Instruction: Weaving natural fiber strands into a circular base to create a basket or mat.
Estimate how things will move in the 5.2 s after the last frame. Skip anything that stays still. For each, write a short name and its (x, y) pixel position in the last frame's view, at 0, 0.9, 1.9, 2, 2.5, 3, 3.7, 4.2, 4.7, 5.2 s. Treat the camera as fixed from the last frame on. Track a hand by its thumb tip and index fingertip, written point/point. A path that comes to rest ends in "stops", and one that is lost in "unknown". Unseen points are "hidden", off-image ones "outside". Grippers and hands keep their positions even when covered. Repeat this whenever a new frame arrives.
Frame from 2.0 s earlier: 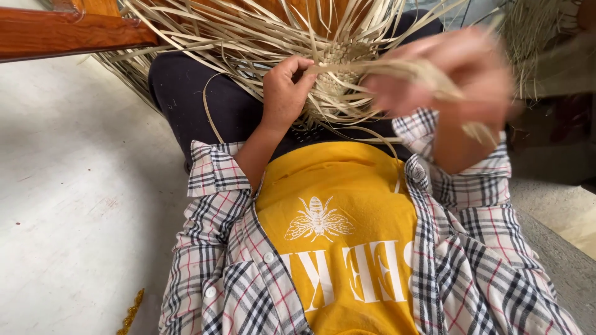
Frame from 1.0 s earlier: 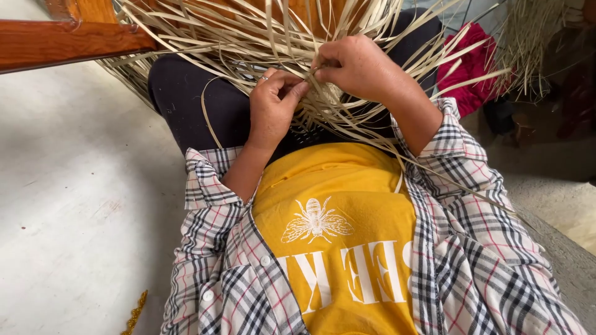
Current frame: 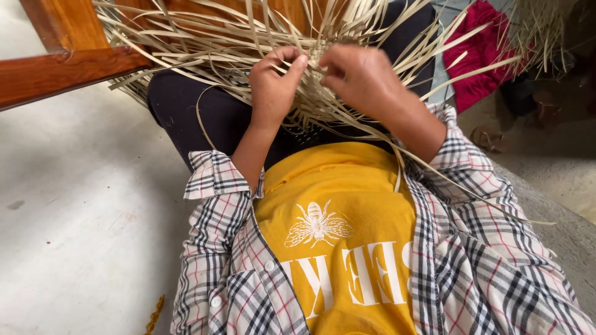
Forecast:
partly woven straw basket: (319, 84) (317, 82) (320, 81) (320, 81) (335, 69) (341, 74) (323, 75) (324, 74) (315, 71) (316, 69)
left hand: (303, 61)/(305, 55) (297, 63)/(301, 71) (296, 75)/(289, 61) (297, 67)/(291, 63) (302, 67)/(294, 72) (291, 57)/(297, 67) (170, 105)/(162, 88) (301, 73)/(284, 67) (292, 72)/(288, 72) (296, 71)/(288, 70)
right hand: (326, 72)/(325, 66) (319, 74)/(313, 69) (291, 69)/(313, 64) (297, 60)/(307, 60) (213, 87)/(188, 58) (187, 205)/(182, 216) (367, 84)/(360, 76) (310, 131)/(316, 126) (314, 88)/(313, 87) (302, 96)/(304, 97)

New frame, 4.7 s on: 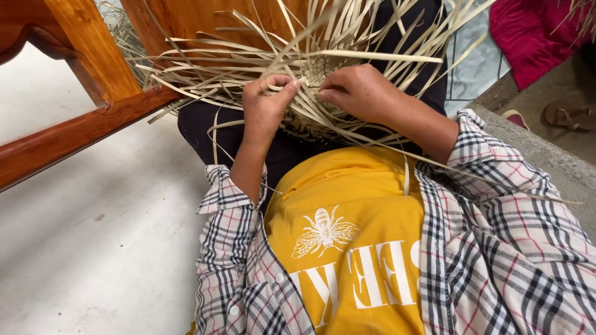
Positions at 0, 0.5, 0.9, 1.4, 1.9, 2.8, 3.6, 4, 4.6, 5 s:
partly woven straw basket: (322, 79) (324, 76) (319, 77) (321, 85) (321, 77) (325, 88) (327, 92) (326, 97) (330, 86) (321, 83)
right hand: (324, 96)/(324, 95) (314, 106)/(318, 105) (325, 102)/(321, 93) (331, 85)/(324, 76) (331, 104)/(320, 95) (323, 69)/(316, 65) (297, 71)/(295, 75) (308, 92)/(306, 93) (338, 43)/(331, 41) (317, 83)/(320, 79)

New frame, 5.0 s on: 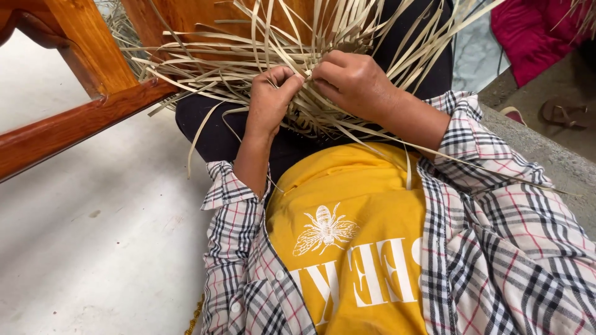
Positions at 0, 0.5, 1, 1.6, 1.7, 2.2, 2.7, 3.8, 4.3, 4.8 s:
left hand: (299, 80)/(299, 89) (303, 80)/(303, 85) (301, 77)/(299, 82) (302, 84)/(291, 65) (300, 85)/(291, 65) (307, 88)/(302, 74) (310, 86)/(305, 72) (295, 81)/(285, 57) (289, 136)/(300, 123) (300, 80)/(299, 73)
right hand: (318, 80)/(321, 76) (323, 68)/(319, 71) (333, 83)/(324, 78) (328, 86)/(318, 83) (326, 87)/(318, 82) (320, 81)/(323, 76) (324, 77)/(323, 72) (323, 80)/(320, 75) (297, 74)/(299, 70) (315, 29)/(326, 24)

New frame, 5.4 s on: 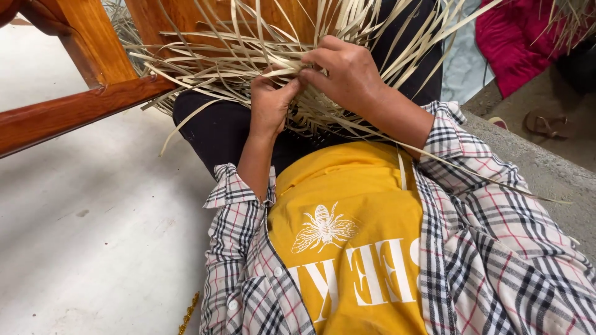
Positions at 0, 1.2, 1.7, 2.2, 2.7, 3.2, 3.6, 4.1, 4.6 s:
right hand: (305, 71)/(306, 61) (325, 81)/(323, 75) (323, 82)/(319, 77) (327, 78)/(317, 72) (302, 68)/(303, 66) (310, 67)/(310, 64) (302, 72)/(298, 63) (289, 64)/(295, 59) (317, 79)/(308, 74)

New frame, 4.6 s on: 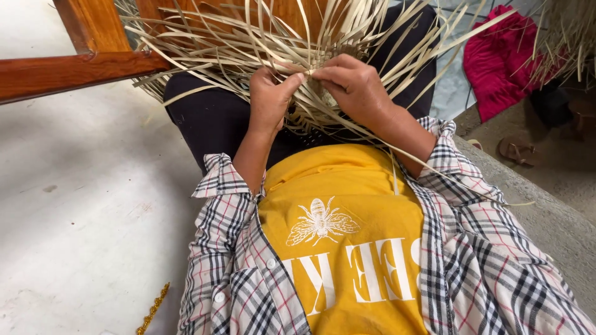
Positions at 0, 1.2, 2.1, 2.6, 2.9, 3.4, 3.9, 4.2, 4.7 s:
left hand: (299, 78)/(299, 72) (300, 82)/(293, 73) (293, 81)/(295, 72) (297, 85)/(296, 75) (298, 79)/(300, 75) (302, 77)/(299, 80) (284, 105)/(284, 98) (279, 105)/(280, 99) (253, 108)/(260, 102)
right hand: (322, 80)/(314, 74) (309, 65)/(308, 65) (305, 67)/(323, 75) (311, 89)/(320, 101) (318, 99)/(325, 108) (310, 65)/(298, 55) (304, 80)/(307, 81) (301, 84)/(306, 86) (309, 75)/(310, 78)

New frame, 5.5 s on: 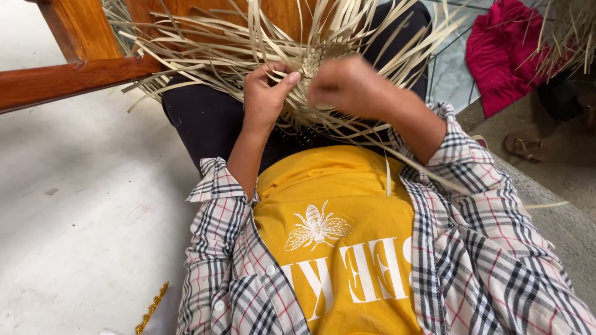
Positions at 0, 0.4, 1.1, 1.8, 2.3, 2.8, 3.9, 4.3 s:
partly woven straw basket: (322, 74) (316, 84) (313, 86) (313, 89) stops
left hand: (297, 78)/(293, 70) (295, 73)/(293, 72) (295, 79)/(285, 70) (297, 86)/(286, 71) (299, 87)/(295, 88) (302, 85)/(291, 73) (295, 79)/(293, 77) (297, 79)/(291, 81)
right hand: (315, 95)/(314, 98) (315, 70)/(308, 69) (307, 55)/(301, 54) (303, 64)/(294, 64) (280, 67)/(276, 64) (251, 58)/(244, 62) (310, 77)/(301, 71) (316, 74)/(310, 69)

